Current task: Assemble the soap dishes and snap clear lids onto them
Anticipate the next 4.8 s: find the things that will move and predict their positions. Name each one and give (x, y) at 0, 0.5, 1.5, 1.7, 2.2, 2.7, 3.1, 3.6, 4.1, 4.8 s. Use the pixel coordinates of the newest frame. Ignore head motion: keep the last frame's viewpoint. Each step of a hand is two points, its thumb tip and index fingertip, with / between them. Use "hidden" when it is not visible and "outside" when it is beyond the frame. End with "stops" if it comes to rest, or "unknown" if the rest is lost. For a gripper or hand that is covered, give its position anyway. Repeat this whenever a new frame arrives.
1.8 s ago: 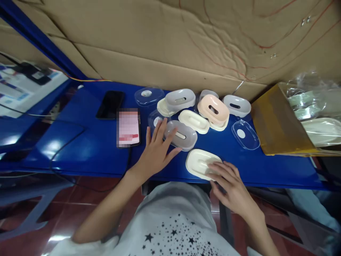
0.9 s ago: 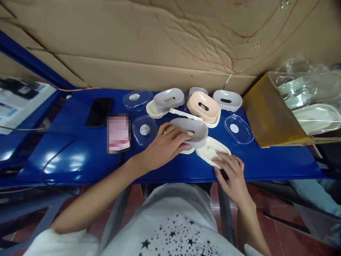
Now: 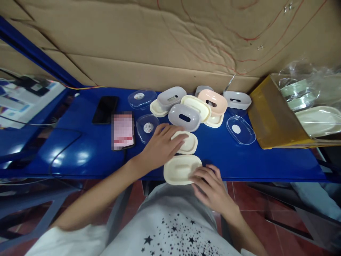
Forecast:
cream soap dish base: (183, 170) (171, 169) (177, 162) (174, 166) (176, 163) (175, 164) (176, 163) hidden hidden hidden
cream soap dish base: (184, 142) (178, 140) (188, 136) stops
grey slotted soap tray: (184, 117) (184, 117) (188, 134) (180, 148) (175, 161) (174, 163) (175, 163) stops
clear lid with sticker: (148, 128) (148, 128) (148, 128) (148, 128) (148, 128) (148, 128) (154, 130) (173, 144) (174, 160) (176, 160)
left hand: (181, 142)/(187, 137) (159, 180)/(159, 173) (171, 173)/(166, 156) (172, 174)/(163, 155) (168, 175)/(168, 164) (159, 169)/(165, 160) (144, 137)/(163, 124) (174, 161)/(176, 127) (175, 180)/(178, 150) (171, 176)/(179, 158)
right hand: (195, 183)/(189, 181) (195, 155)/(188, 146) (199, 147)/(189, 138) (195, 164)/(178, 157) (182, 180)/(171, 173) (186, 180)/(178, 170) (188, 178)/(183, 165) (185, 175)/(194, 153) (186, 176)/(186, 157) (190, 175)/(191, 158)

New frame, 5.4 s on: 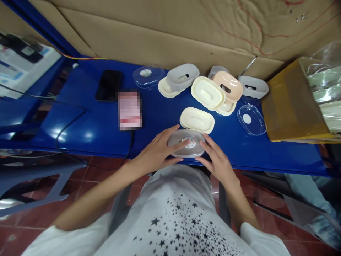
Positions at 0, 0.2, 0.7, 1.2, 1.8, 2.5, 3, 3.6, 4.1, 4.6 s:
cream soap dish base: (197, 120) (197, 120) (197, 114) (204, 131) (194, 142) (193, 141) (195, 143) hidden hidden hidden
grey slotted soap tray: (186, 144) (184, 144) (166, 110) (162, 105) stops
peach slotted soap tray: (228, 86) (228, 86) (228, 86) (227, 86) (236, 105) (193, 140) (195, 142) (195, 143) (195, 143) (182, 142)
clear lid with sticker: (186, 143) (185, 143) (166, 109) (162, 103) stops
clear lid with sticker: (251, 119) (251, 119) (251, 119) (251, 119) (251, 119) (251, 119) (246, 124) (195, 139) (195, 142) (182, 141)
left hand: (181, 157)/(192, 141) (178, 156)/(187, 142) (161, 125)/(169, 104) (195, 154)/(203, 145) (187, 150)/(194, 138) (180, 151)/(186, 145) (185, 154)/(188, 143) (192, 157)/(193, 132) (187, 157)/(195, 139) (174, 153)/(180, 137)
right hand: (198, 158)/(202, 141) (197, 159)/(197, 142) (201, 146)/(202, 127) (231, 113)/(231, 99) (237, 126)/(238, 116) (203, 158)/(197, 151) (251, 138)/(249, 134) (207, 158)/(214, 133) (204, 158)/(202, 143) (204, 153)/(203, 134)

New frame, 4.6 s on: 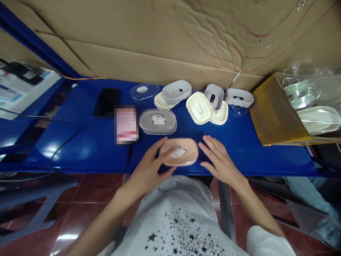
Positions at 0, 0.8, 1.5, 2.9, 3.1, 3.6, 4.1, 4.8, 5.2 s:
cream soap dish base: (199, 108) (215, 133) (200, 145) (204, 136) (204, 136) (203, 143) (200, 144) (201, 150) (202, 150)
peach slotted soap tray: (179, 152) (158, 141) stops
grey slotted soap tray: (214, 96) (214, 96) (207, 104) (210, 153) (210, 145) (204, 143) (200, 143) (202, 150) (202, 150)
clear lid with sticker: (178, 151) (157, 140) stops
clear lid with sticker: hidden (198, 99) (198, 99) (198, 99) (198, 99) (198, 99) (198, 99) (202, 99) (211, 144)
left hand: (172, 164)/(177, 148) (182, 172)/(194, 167) (194, 169)/(203, 160) (193, 150)/(195, 133) (196, 154)/(198, 135) (194, 157)/(197, 140) (192, 158)/(199, 146) (192, 162)/(197, 156) (193, 162)/(192, 142)
right hand: (200, 162)/(198, 144) (232, 141)/(230, 141) (209, 120)/(207, 118) (214, 170)/(220, 150) (212, 161)/(215, 144) (209, 159)/(207, 144) (208, 159)/(203, 147) (195, 103)/(203, 97) (217, 162)/(221, 148)

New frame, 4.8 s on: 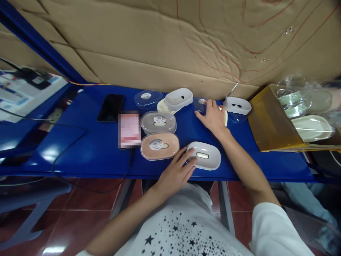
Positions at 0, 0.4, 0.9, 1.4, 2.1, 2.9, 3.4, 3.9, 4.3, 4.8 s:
cream soap dish base: (224, 116) (224, 116) (224, 116) (224, 116) (224, 116) (224, 116) (225, 122) (203, 162) (204, 164) (207, 160)
grey slotted soap tray: (203, 156) (203, 155) (204, 156) (205, 133) (193, 126) stops
grey slotted soap tray: (179, 99) (179, 99) (179, 99) (179, 99) (182, 100) (232, 136) (235, 132) (237, 139) (214, 155) (204, 160)
clear lid with sticker: (202, 106) (212, 150) (205, 154) (206, 131) (193, 124) stops
left hand: (193, 167)/(198, 161) (194, 167)/(194, 147) (194, 166)/(198, 150) (192, 167)/(197, 152) (192, 169)/(196, 161) (193, 170)/(197, 163) (192, 171)/(199, 161) (191, 173)/(196, 168) (194, 172)/(198, 157) (191, 172)/(195, 163)
right hand: (196, 110)/(203, 104) (217, 167)/(221, 153) (214, 172)/(210, 162) (212, 144)/(211, 135) (192, 108)/(187, 102) (228, 140)/(229, 131) (225, 140)/(222, 134) (230, 155)/(230, 144) (219, 172)/(215, 163) (207, 179)/(200, 168)

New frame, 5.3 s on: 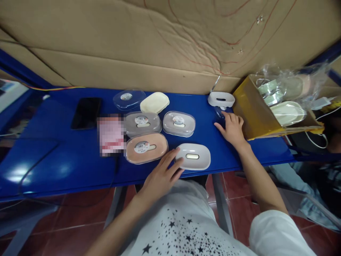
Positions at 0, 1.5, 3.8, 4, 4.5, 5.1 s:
cream soap dish base: (155, 102) (155, 102) hidden (159, 92) (186, 159) (187, 166)
grey slotted soap tray: (193, 156) (190, 147) (190, 114) stops
grey slotted soap tray: (221, 99) (221, 99) (213, 143) (215, 143) (206, 152) (191, 156)
clear lid with sticker: (222, 113) (189, 145) (191, 111) stops
left hand: (182, 168)/(184, 159) (181, 168)/(178, 149) unknown
right hand: (217, 120)/(222, 110) (198, 160)/(189, 147) (212, 156)/(209, 147) (213, 156)/(212, 146) (209, 166)/(207, 155) (199, 170)/(191, 163)

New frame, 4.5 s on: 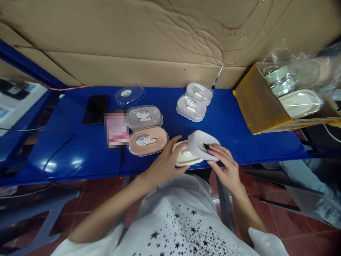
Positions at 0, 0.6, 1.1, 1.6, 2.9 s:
cream soap dish base: (187, 154) (187, 160) (191, 152) (195, 144) hidden
grey slotted soap tray: (204, 146) (190, 149) (190, 152) (194, 144) (198, 142)
clear lid with sticker: (129, 95) (129, 95) (129, 95) hidden (198, 141)
left hand: (186, 165)/(189, 144) (188, 168)/(182, 137) (190, 173)/(194, 149) unknown
right hand: (209, 160)/(207, 150) (200, 164)/(191, 157) (198, 165)/(190, 159) (202, 158)/(200, 144) (202, 157)/(205, 141)

